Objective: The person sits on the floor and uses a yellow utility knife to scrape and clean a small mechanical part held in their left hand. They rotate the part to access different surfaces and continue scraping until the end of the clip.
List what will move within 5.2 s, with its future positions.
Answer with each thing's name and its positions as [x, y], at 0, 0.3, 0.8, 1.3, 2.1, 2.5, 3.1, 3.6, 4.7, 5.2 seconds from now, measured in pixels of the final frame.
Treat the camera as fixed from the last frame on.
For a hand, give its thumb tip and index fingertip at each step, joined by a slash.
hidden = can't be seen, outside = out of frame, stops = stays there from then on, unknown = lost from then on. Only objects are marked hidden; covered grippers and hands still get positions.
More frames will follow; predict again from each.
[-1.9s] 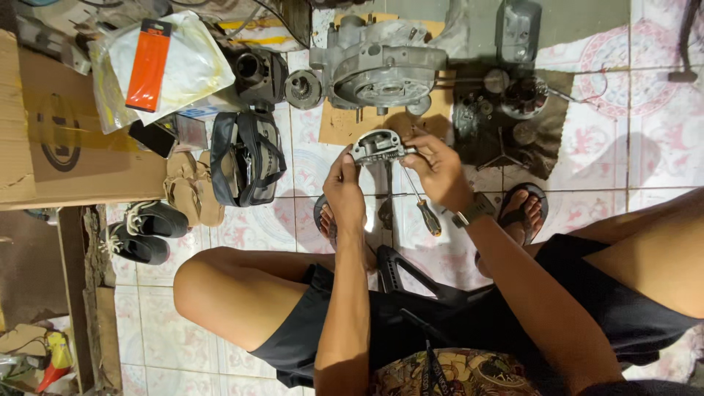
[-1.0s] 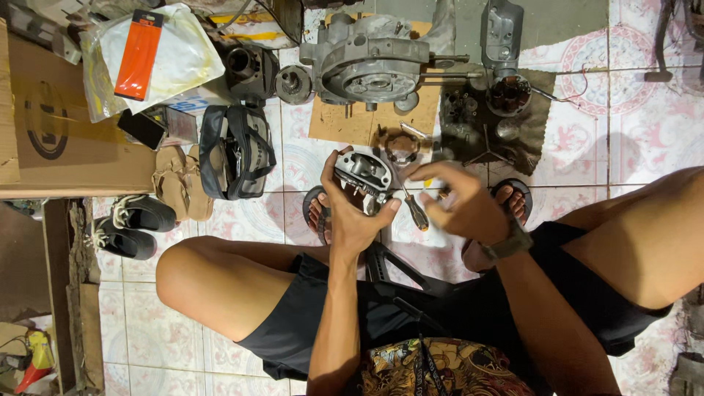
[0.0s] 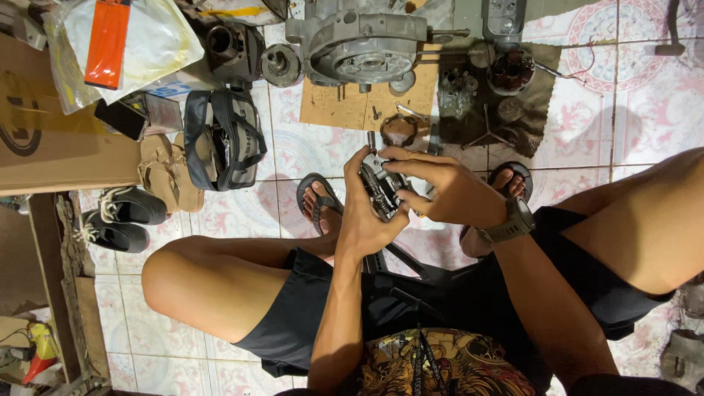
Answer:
grey metal gear selector with spring: [383, 185] [380, 182] [386, 188] [381, 187] [384, 181] [401, 171] [387, 190] [389, 180] stops
left hand: [402, 211]/[365, 149] [399, 209]/[364, 146] [409, 217]/[363, 143] [395, 217]/[367, 148] [401, 221]/[360, 143] [383, 194]/[376, 150] [340, 173]/[361, 173] [392, 193]/[366, 149] [399, 193]/[363, 156] [348, 175]/[363, 148]
right hand: [399, 194]/[382, 169] [395, 186]/[382, 171] [399, 198]/[383, 172] [400, 197]/[388, 185] [408, 197]/[397, 140] [399, 200]/[404, 142] [389, 221]/[377, 167] [396, 209]/[389, 157] stops

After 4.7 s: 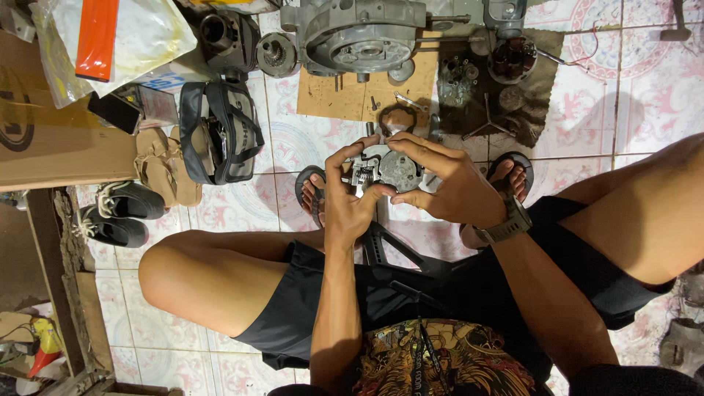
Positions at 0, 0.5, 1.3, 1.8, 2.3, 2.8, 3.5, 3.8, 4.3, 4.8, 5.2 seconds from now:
grey metal gear selector with spring: [387, 169] [387, 169] [394, 169] [397, 163] [395, 166] [390, 168] [394, 174] [398, 174] stops
left hand: [397, 186]/[359, 149] [344, 168]/[359, 140] [347, 166]/[353, 154] [349, 164]/[355, 164] [347, 156]/[351, 148] [320, 153]/[324, 137] [332, 153]/[334, 168] [336, 158]/[353, 157] [345, 167]/[356, 165] [366, 165]/[364, 157] [350, 157]/[360, 161]
right hand: [393, 200]/[388, 144] [393, 202]/[387, 147] [408, 186]/[396, 143] [397, 193]/[395, 136] [393, 196]/[389, 146] [395, 196]/[389, 150] [401, 201]/[392, 150] [404, 204]/[394, 152] [413, 208]/[398, 157] [419, 193]/[402, 156] [415, 193]/[402, 154]

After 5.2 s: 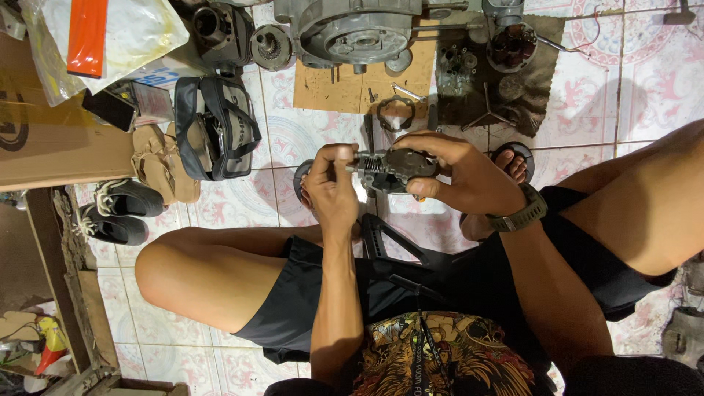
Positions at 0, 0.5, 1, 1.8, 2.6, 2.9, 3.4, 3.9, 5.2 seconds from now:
grey metal gear selector with spring: [396, 168] [392, 164] [394, 163] [394, 159] [395, 157] [396, 157] [397, 159] [396, 165] [334, 150]
left hand: [345, 149]/[355, 153] [351, 165]/[367, 130] [365, 173]/[369, 129] [418, 205]/[360, 119] [407, 188]/[360, 121] [404, 191]/[359, 121] [392, 185]/[358, 119] [396, 186]/[359, 123] [338, 166]/[306, 132]
right hand: [410, 185]/[397, 145] [415, 167]/[397, 144] [417, 162]/[397, 137] [420, 159]/[400, 139] [417, 164]/[401, 130] [418, 169]/[401, 131] [411, 192]/[398, 139] [406, 206]/[397, 144] [456, 91]/[452, 86]

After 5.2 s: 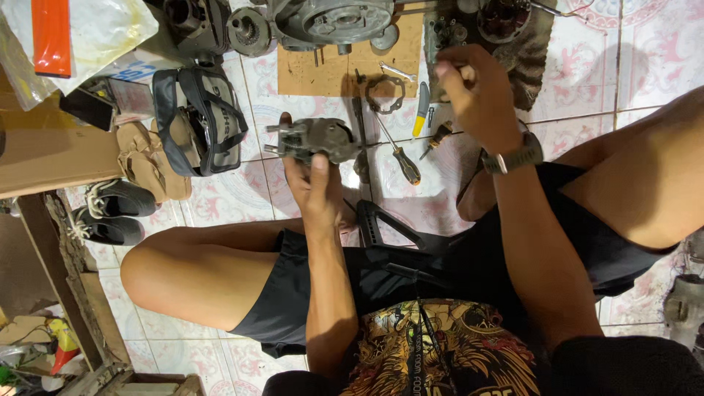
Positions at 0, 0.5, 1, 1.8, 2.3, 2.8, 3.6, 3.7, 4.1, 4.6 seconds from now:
grey metal gear selector with spring: [316, 141] [312, 170] [332, 183] [320, 203] [323, 201] stops
yellow utility knife: [421, 110] [421, 110] [403, 71] [405, 251] [395, 243] [407, 235] [419, 229] [416, 231] [418, 233] [425, 236]
left hand: [320, 158]/[285, 123] [325, 181]/[317, 171] [342, 209]/[330, 172] [346, 228]/[299, 187] [351, 224]/[301, 187] [358, 226]/[307, 187] [354, 224]/[308, 183] [356, 223]/[308, 183] [359, 223]/[311, 184] [356, 227]/[305, 186]
right hand: [442, 68]/[437, 63] [407, 120]/[414, 113] [396, 102]/[415, 93] [387, 213]/[406, 189] [376, 211]/[395, 189] [384, 204]/[397, 182] [393, 198]/[403, 175] [388, 200]/[398, 177] [390, 202]/[402, 181] [394, 204]/[408, 180]

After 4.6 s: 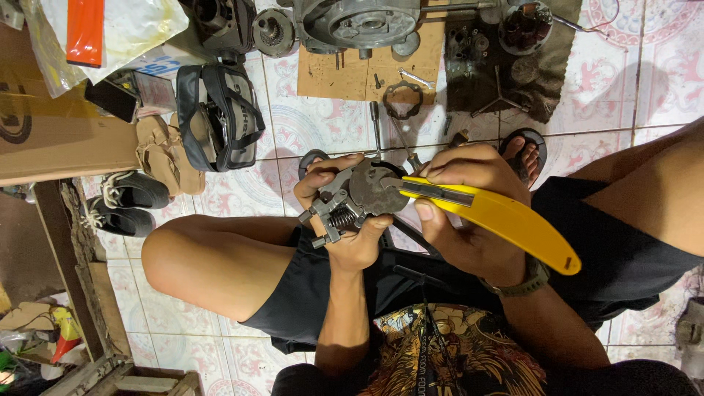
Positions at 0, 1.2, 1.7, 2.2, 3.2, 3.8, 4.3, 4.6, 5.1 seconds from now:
grey metal gear selector with spring: [359, 196] [369, 194] [377, 194] [386, 193] [392, 188] [359, 202] [360, 202] [364, 200] [362, 196]
yellow utility knife: [493, 216] [486, 222] [470, 230] [464, 244] [479, 260] [471, 256] [465, 264] [464, 266] [460, 258]
left hand: [385, 221]/[335, 180] [338, 216]/[358, 147] [350, 201]/[381, 158] [360, 194]/[392, 158] [363, 195]/[398, 157] [342, 216]/[349, 166] [344, 217]/[349, 167] [350, 215]/[356, 164] [348, 212]/[355, 161]
right hand: [425, 201]/[440, 177] [418, 241]/[416, 208] [396, 240]/[400, 213] [394, 245]/[395, 216] [399, 247]/[408, 223] [399, 251]/[401, 230] [398, 258]/[396, 235] [403, 261]/[395, 233] [398, 254]/[392, 232]

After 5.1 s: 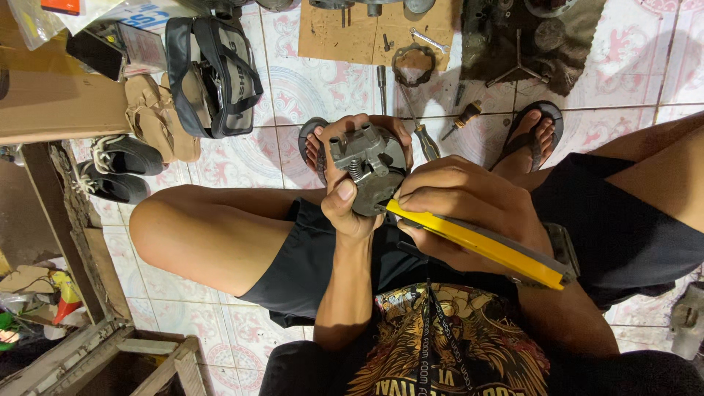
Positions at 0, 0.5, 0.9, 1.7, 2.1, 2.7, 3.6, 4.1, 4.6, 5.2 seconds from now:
grey metal gear selector with spring: [368, 167] [369, 166] [372, 166] [375, 166] [373, 167] [377, 158] [378, 162] [386, 165] stops
yellow utility knife: [477, 240] [490, 223] [478, 245] [490, 204] [493, 217] [464, 259] [495, 231] [487, 228] [488, 236] [486, 241]
left hand: [353, 184]/[361, 127] [353, 185]/[372, 139] [355, 184]/[364, 124] [357, 183]/[376, 125] [352, 182]/[370, 126] [366, 175]/[367, 117] [361, 176]/[379, 119] [372, 182]/[387, 125] stops
right hand: [408, 233]/[402, 209] [414, 218]/[413, 200] [421, 239]/[406, 212] [422, 220]/[414, 191] [425, 222]/[413, 200] [428, 241]/[404, 204] [422, 224]/[418, 202] [423, 224]/[408, 200] [421, 228]/[411, 201] [419, 232]/[409, 204]

